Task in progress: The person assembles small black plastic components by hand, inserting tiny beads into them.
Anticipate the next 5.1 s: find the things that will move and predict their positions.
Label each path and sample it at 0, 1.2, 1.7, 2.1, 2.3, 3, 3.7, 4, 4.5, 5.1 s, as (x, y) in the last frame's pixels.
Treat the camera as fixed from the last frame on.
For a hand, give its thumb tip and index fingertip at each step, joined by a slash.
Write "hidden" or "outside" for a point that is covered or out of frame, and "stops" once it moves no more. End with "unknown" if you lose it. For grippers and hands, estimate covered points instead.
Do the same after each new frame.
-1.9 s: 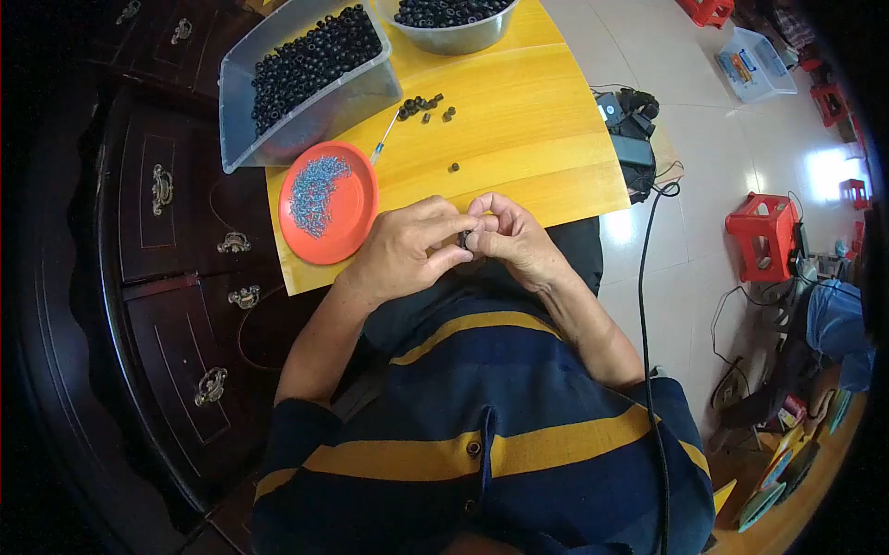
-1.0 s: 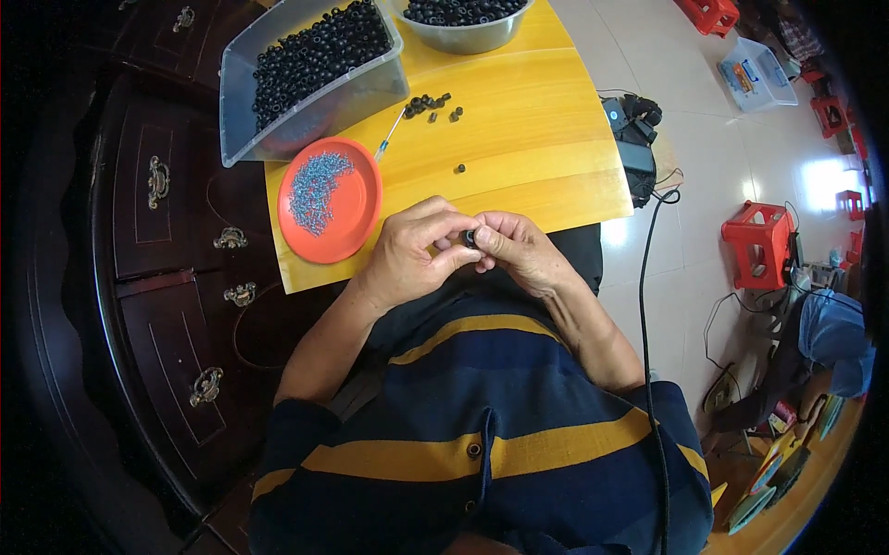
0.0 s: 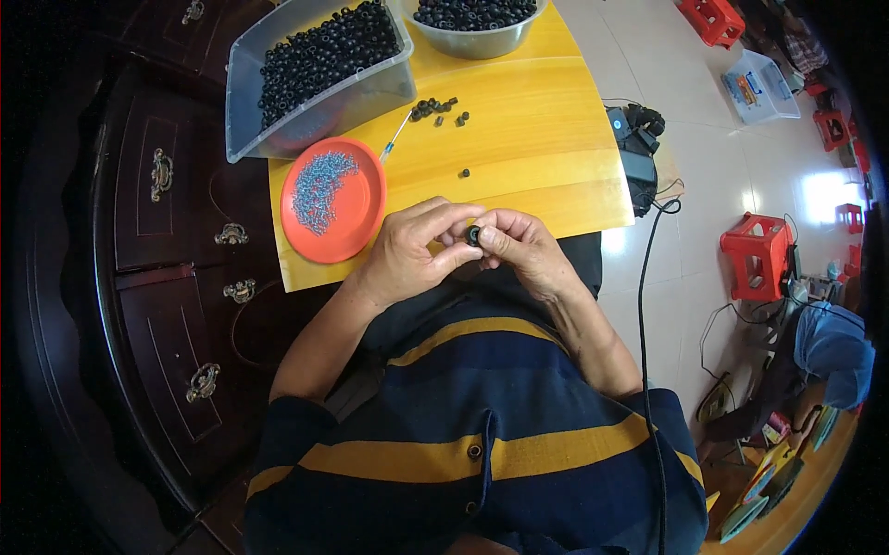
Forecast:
black plastic ring component: (474, 236) (493, 31) hidden hidden hidden hidden hidden hidden hidden hidden
black plastic ring component: hidden hidden hidden hidden hidden hidden (446, 114) (496, 96) (518, 149) (518, 149)
left hand: (472, 246)/(480, 219) (380, 210)/(381, 197) (336, 221)/(332, 212) (341, 211)/(335, 207) (331, 212)/(327, 211) (343, 215)/(340, 216) (344, 214)/(340, 213) (342, 214)/(337, 210) (352, 202)/(347, 197) (345, 205)/(341, 203)
right hand: (483, 227)/(473, 240) (494, 35)/(495, 34) (395, 226)/(379, 211) (315, 506)/(284, 496) (403, 294)/(390, 268) (427, 108)/(422, 99) (447, 121)/(449, 109) (500, 93)/(489, 86) (520, 152)/(515, 143) (519, 156)/(515, 141)

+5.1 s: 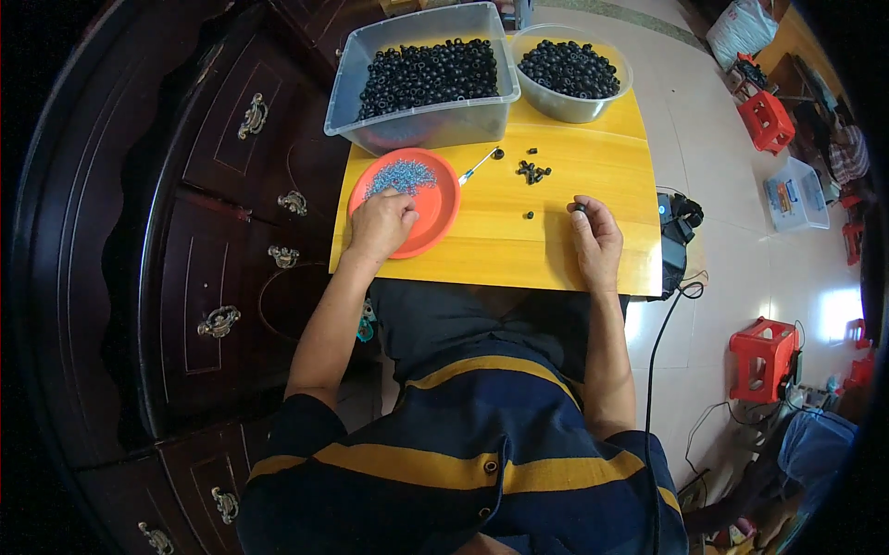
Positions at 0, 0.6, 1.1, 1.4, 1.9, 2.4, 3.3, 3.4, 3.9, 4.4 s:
black plastic ring component: (578, 208) (580, 208) (549, 233) (537, 236) (533, 245) (538, 264) (544, 243) (547, 238) (527, 259) (528, 244)
left hand: (413, 213)/(409, 210) (431, 208)/(428, 204) (517, 232)/(519, 218) (525, 241)/(528, 224) (528, 249)/(535, 236) (528, 268)/(536, 247) (512, 190)/(507, 187) (510, 198)/(509, 193) (507, 251)/(506, 244) (507, 241)/(509, 232)
right hand: (577, 214)/(577, 201) (579, 214)/(576, 198) (557, 235)/(548, 226) (546, 238)/(539, 226) (540, 247)/(534, 240) (543, 263)/(536, 259) (554, 246)/(546, 237) (557, 240)/(548, 231) (537, 257)/(530, 247) (539, 245)/(529, 238)

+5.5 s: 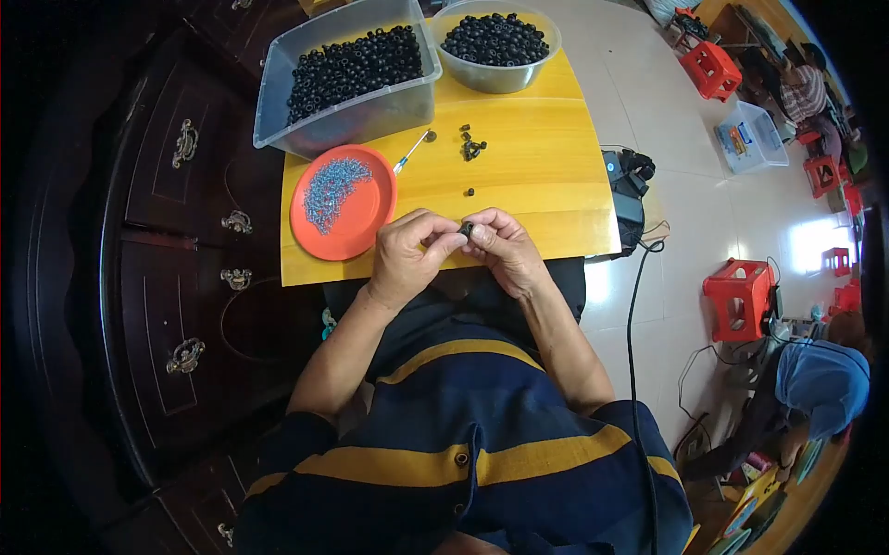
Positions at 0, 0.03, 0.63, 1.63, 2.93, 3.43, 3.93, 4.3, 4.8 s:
black plastic ring component: (467, 229) (467, 229) (469, 236) (462, 262) (458, 260) (459, 254) (463, 268) (502, 102) hidden
left hand: (458, 235)/(452, 231) (458, 235)/(452, 230) (465, 244)/(456, 240) (467, 279)/(477, 247) (463, 273)/(466, 245) (468, 267)/(470, 243) (478, 286)/(479, 242) (453, 257)/(453, 240) (453, 251)/(451, 244)
right hand: (478, 227)/(471, 221) (478, 227)/(471, 222) (481, 236)/(474, 228) (468, 261)/(469, 241) (468, 246)/(456, 258) (483, 229)/(463, 247) (469, 262)/(462, 270) (505, 101)/(505, 101) (466, 138)/(466, 129)

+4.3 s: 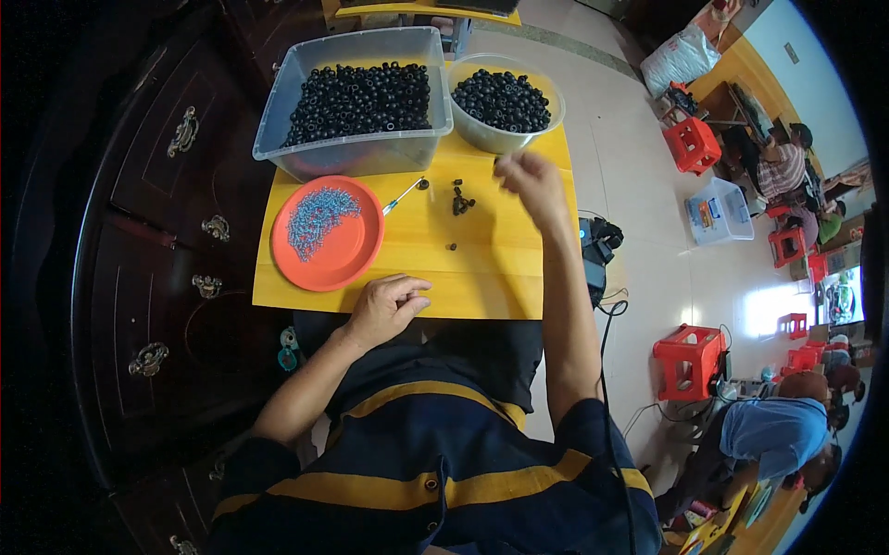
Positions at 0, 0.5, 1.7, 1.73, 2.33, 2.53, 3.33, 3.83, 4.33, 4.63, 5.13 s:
black plastic ring component: (422, 183) (422, 183) (465, 250) (465, 250) (469, 245) (471, 244) (453, 270) (452, 291) (470, 286) (471, 275) (470, 275)
left hand: (427, 304)/(429, 288) (428, 299)/(427, 292) (348, 240)/(347, 230) (347, 240)/(347, 230) (314, 261)/(316, 252) (320, 266)/(318, 260) (430, 278)/(428, 271) (441, 298)/(438, 290) (456, 277)/(463, 254) (446, 223)/(454, 210) (446, 217)/(452, 210)
right hand: (502, 163)/(501, 162) (456, 191)/(457, 182) (460, 254)/(468, 246) (460, 254)/(467, 247) (467, 250)/(468, 239) (470, 248)/(472, 234) (458, 273)/(452, 258) (454, 292)/(445, 283) (475, 286)/(465, 279) (478, 276)/(469, 268) unknown

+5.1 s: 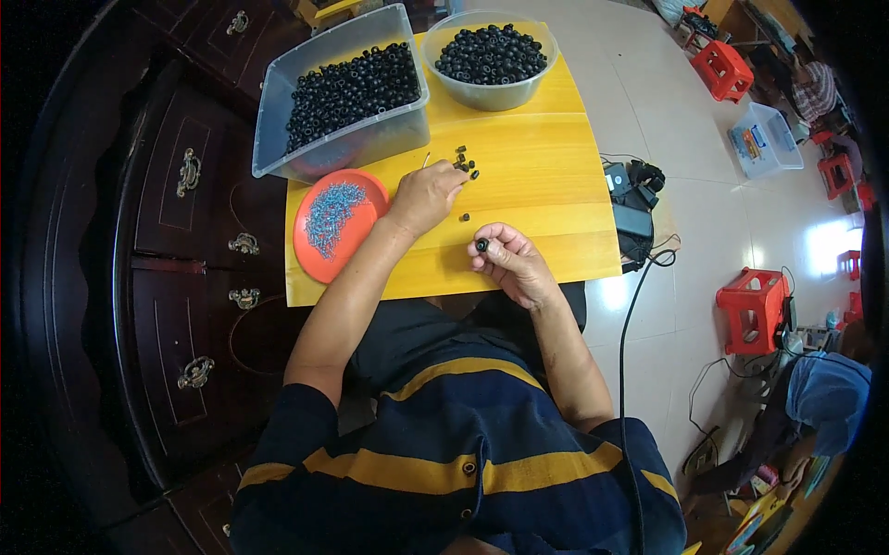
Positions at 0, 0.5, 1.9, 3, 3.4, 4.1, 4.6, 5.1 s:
black plastic ring component: (482, 244) (482, 244) (462, 257) (452, 276) (452, 279) (449, 273) (445, 272) (448, 280)
left hand: (458, 188)/(463, 179) (450, 198)/(448, 186) (450, 261)/(450, 254) (456, 297)/(462, 263) (455, 296)/(462, 266) (453, 287)/(455, 261) (452, 284)/(455, 259) (451, 293)/(455, 266)

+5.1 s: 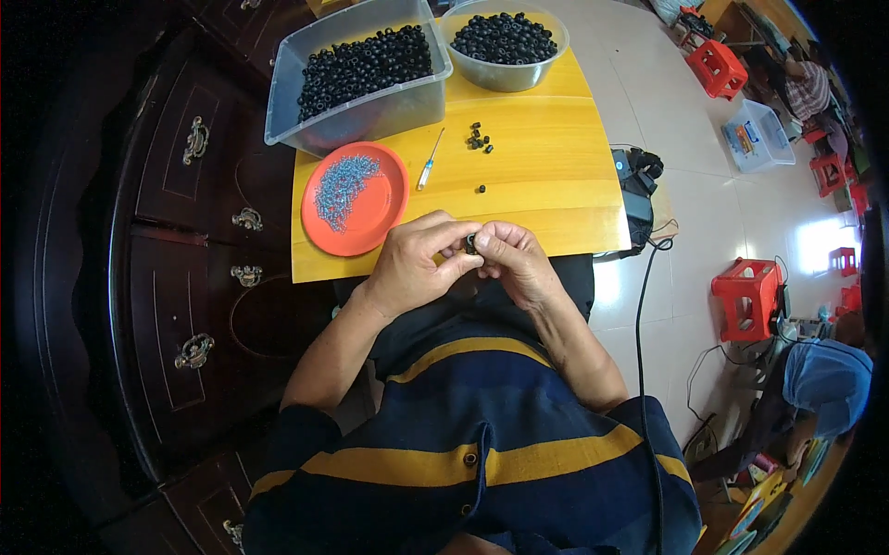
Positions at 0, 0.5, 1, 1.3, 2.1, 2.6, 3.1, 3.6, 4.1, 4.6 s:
black plastic ring component: (471, 244) (470, 243) (472, 239) (474, 238) (473, 231) (469, 243) (472, 254) (472, 265) (477, 259) (467, 258)
left hand: (474, 257)/(478, 230) (474, 255)/(480, 228) (476, 256)/(484, 222) (474, 246)/(472, 233) (464, 236)/(468, 222) (468, 255)/(475, 232) (472, 269)/(482, 243) (474, 281)/(486, 250) (482, 272)/(489, 246) (472, 273)/(479, 248)
right hand: (480, 235)/(479, 252) (480, 237)/(477, 251) (481, 226)/(472, 226) (482, 228)/(477, 219) (482, 224)/(470, 227) (482, 229)/(468, 244) (481, 247)/(468, 260) (477, 264)/(460, 271) (483, 257)/(478, 266) (471, 262)/(461, 266)

